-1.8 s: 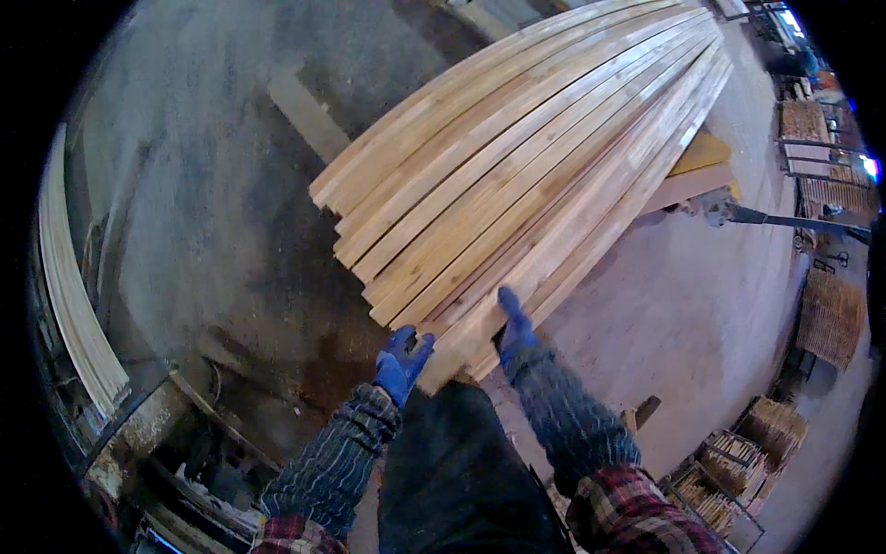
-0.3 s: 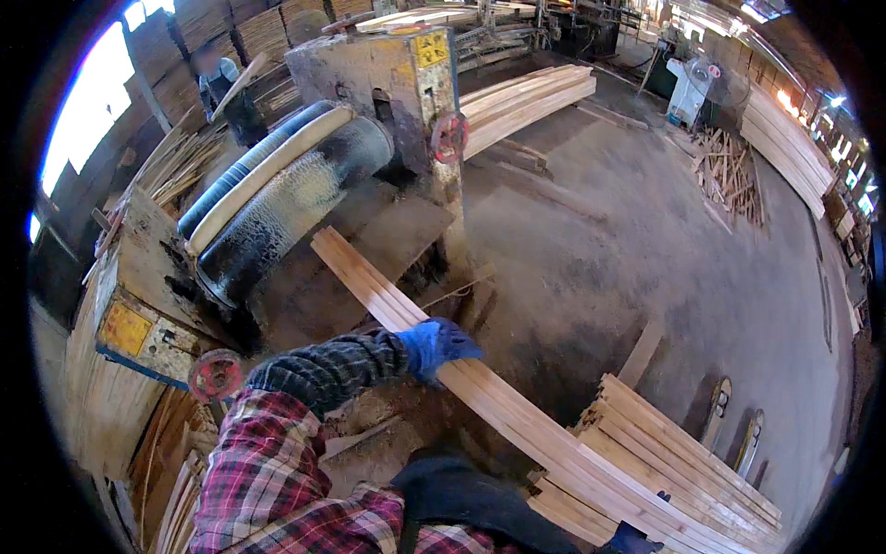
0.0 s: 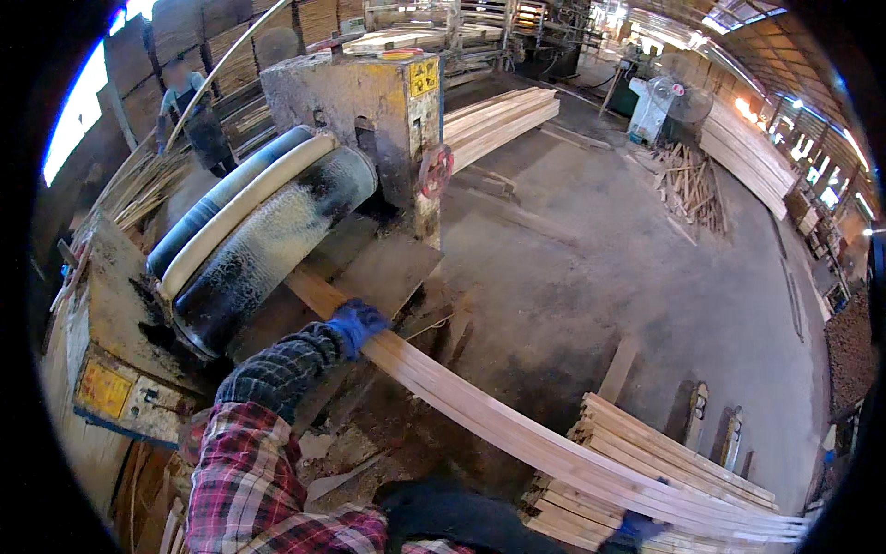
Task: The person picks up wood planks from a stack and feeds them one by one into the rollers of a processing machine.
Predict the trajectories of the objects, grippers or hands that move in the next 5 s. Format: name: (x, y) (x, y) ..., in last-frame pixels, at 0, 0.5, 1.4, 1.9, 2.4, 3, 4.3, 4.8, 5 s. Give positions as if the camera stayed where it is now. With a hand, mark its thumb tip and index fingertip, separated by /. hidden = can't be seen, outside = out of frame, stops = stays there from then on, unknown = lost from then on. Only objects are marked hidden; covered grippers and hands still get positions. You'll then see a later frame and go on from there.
bundle of long wood planks: (509, 434) (520, 438) (563, 471) (578, 486) (553, 466) (515, 446) hidden hidden hidden
bundle of long wood planks: hidden hidden hidden hidden hidden (672, 532) (620, 520) (639, 525) (621, 528)
left hand: (364, 355)/(391, 325) (500, 452)/(527, 410) (497, 457)/(532, 425) (417, 422)/(452, 389) (514, 475)/(563, 444) (518, 482)/(565, 445) (558, 479)/(555, 476) (614, 520)/(599, 517) (569, 517)/(558, 497)
right hand: (673, 515)/(671, 497) (566, 478)/(555, 459) (544, 482)/(563, 440) (613, 521)/(637, 481) (572, 482)/(595, 460) outside (616, 504)/(603, 500) (544, 503)/(536, 492) (617, 541)/(606, 522)

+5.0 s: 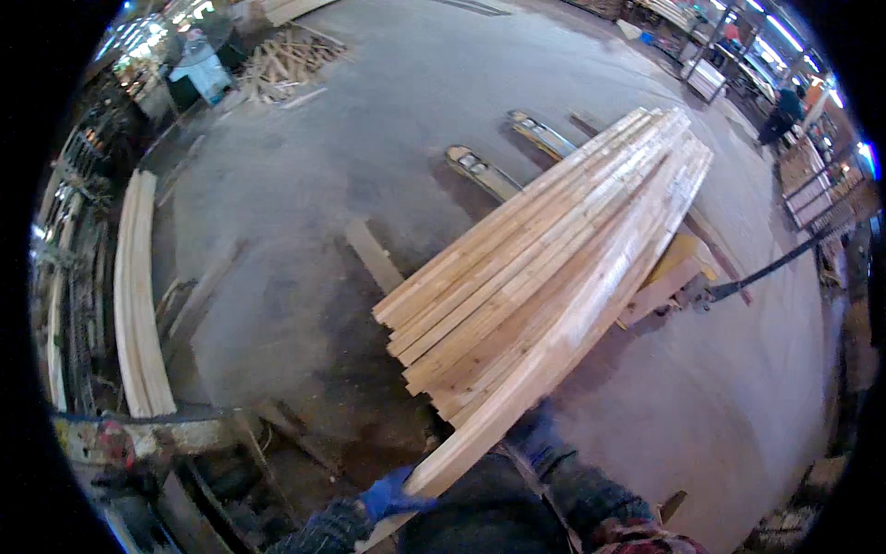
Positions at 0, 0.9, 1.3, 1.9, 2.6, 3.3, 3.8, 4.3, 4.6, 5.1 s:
bundle of long wood planks: (533, 374) (347, 511) (326, 505) (328, 506) (309, 535) (294, 543) outside outside outside outside
left hand: (438, 499)/(426, 469) outside/(282, 538) outside/(234, 541) (327, 537)/(292, 501) (309, 545)/(278, 523) outside/(261, 526) (373, 528)/(325, 487) outside/(290, 524) outside/(309, 538) (371, 550)/(346, 508)
right hand: (543, 396)/(509, 397) (568, 353)/(519, 347) (565, 349)/(520, 334) (388, 486)/(385, 472) (384, 500)/(332, 476) (470, 433)/(422, 388) (405, 502)/(355, 470) (383, 519)/(332, 493) (389, 532)/(356, 498) (510, 440)/(525, 410)

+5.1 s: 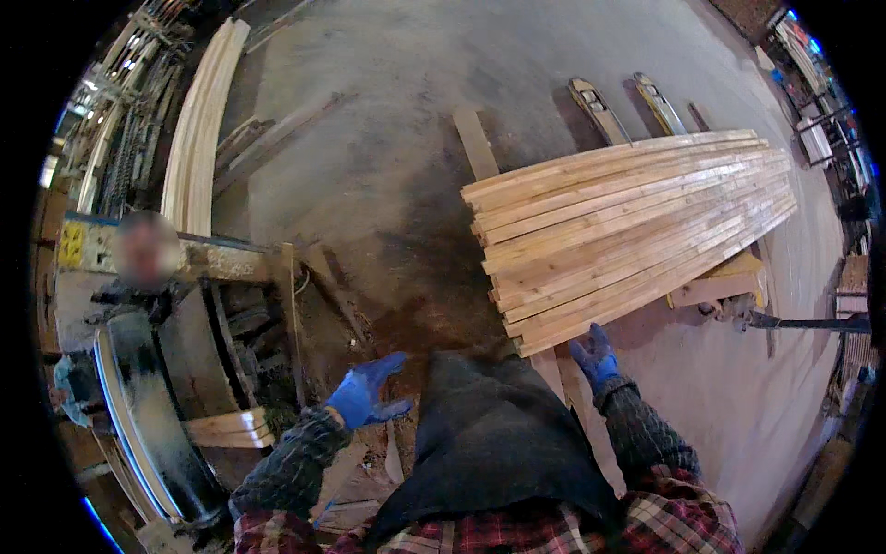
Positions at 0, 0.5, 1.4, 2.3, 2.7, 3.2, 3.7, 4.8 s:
bundle of long wood planks: (630, 253) (630, 253) (603, 251) (556, 332) (415, 383) (342, 356) (368, 338) (346, 343)
left hand: (409, 410)/(400, 356) (494, 281)/(488, 279) (522, 276)/(515, 264) (389, 442)/(371, 393) (346, 438)/(325, 389) (258, 403)/(242, 364) (366, 371)/(342, 317) (374, 349)/(350, 306)
right hand: (571, 345)/(591, 324) (584, 256)/(595, 265) (567, 262)/(547, 258) (654, 278)/(638, 266) (628, 256)/(614, 247) (605, 238)/(589, 222) (510, 303)/(491, 273) (400, 340)/(361, 304)

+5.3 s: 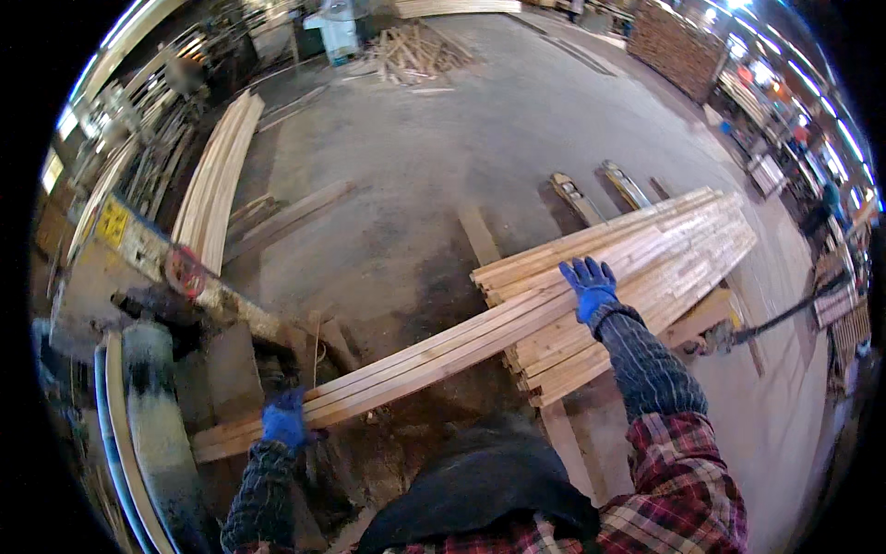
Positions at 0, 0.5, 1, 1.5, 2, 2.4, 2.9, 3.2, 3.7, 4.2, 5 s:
bundle of long wood planks: (464, 346) (457, 345) (419, 373) hidden hidden hidden hidden hidden hidden hidden hidden
bundle of long wood planks: hidden hidden (618, 310) (618, 310) (602, 308) (617, 302) (587, 339) (526, 385) (424, 389) (408, 368) (441, 361)
left hand: (329, 432)/(308, 385) (492, 354)/(477, 309) (498, 300)/(498, 308) (511, 326)/(501, 331) (516, 334)/(512, 341) (604, 301)/(589, 311) (499, 415)/(476, 381) (454, 446)/(437, 401) (369, 427)/(364, 383) (330, 425)/(308, 382) (346, 421)/(334, 378)
right hand: (577, 313)/(559, 270) (510, 353)/(514, 312) (605, 362)/(626, 345) (577, 310)/(587, 317) (573, 308)/(568, 319) (540, 346)/(533, 347) (646, 322)/(618, 318) (639, 310)/(625, 303) (605, 278)/(592, 277) (541, 302)/(517, 300) (538, 344)/(509, 302)

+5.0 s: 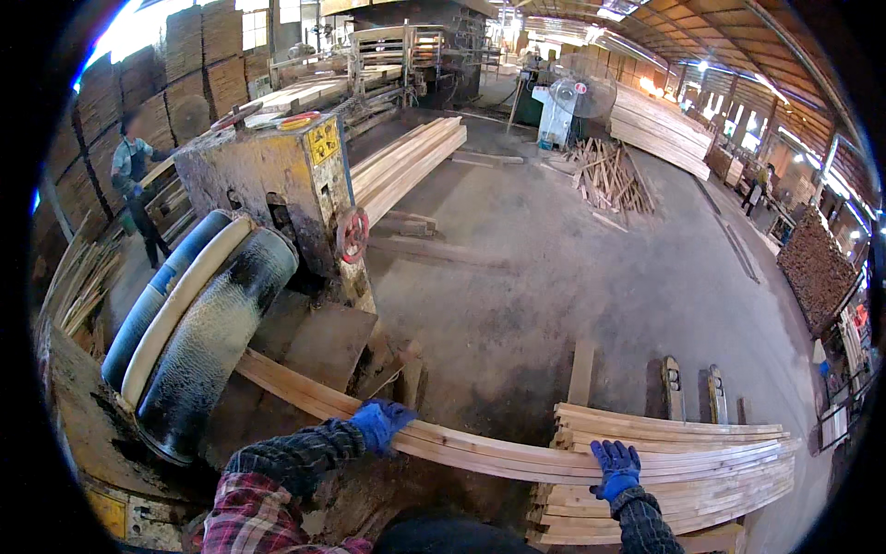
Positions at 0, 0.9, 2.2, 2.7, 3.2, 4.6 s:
bundle of long wood planks: (505, 458) (469, 451) (368, 434) (353, 422) hidden hidden
left hand: (397, 452)/(415, 414) (405, 459)/(423, 417) (492, 489)/(505, 443) (365, 456)/(365, 421) (481, 463)/(488, 448) (645, 483)/(628, 485)
right hand: (587, 490)/(590, 446) (611, 495)/(631, 445) (502, 478)/(508, 447) (606, 539)/(625, 528) (603, 503)/(611, 502) (583, 486)/(567, 481)

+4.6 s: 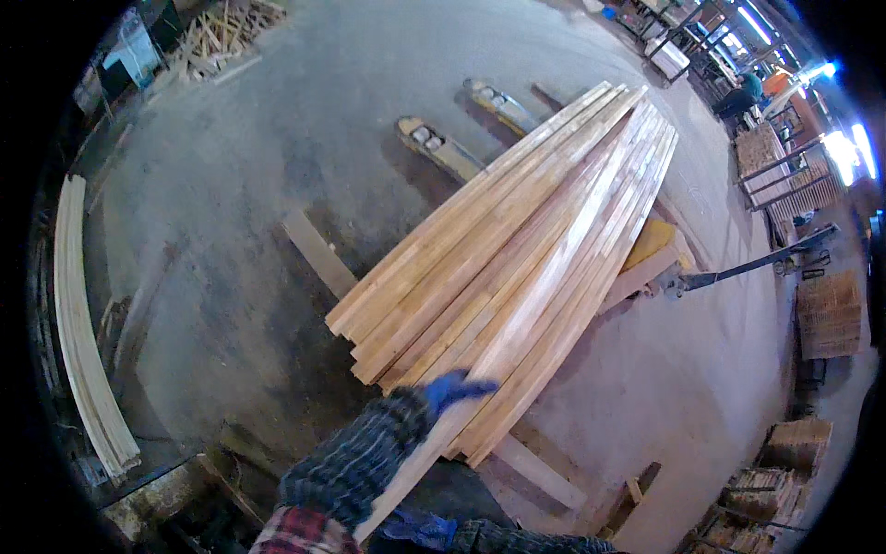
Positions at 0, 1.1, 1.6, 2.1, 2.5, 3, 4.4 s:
bundle of long wood planks: (515, 332) (362, 553) outside (366, 516) (389, 517) (374, 525) outside
left hand: (497, 389)/(482, 376) outside outside outside/(283, 550) outside outside outside/(374, 520)
right hand: (427, 464)/(410, 460) (539, 377)/(505, 366) (464, 453)/(420, 431) outside/(349, 545) (422, 517)/(353, 512) (336, 552)/(288, 551) (526, 447)/(552, 406)

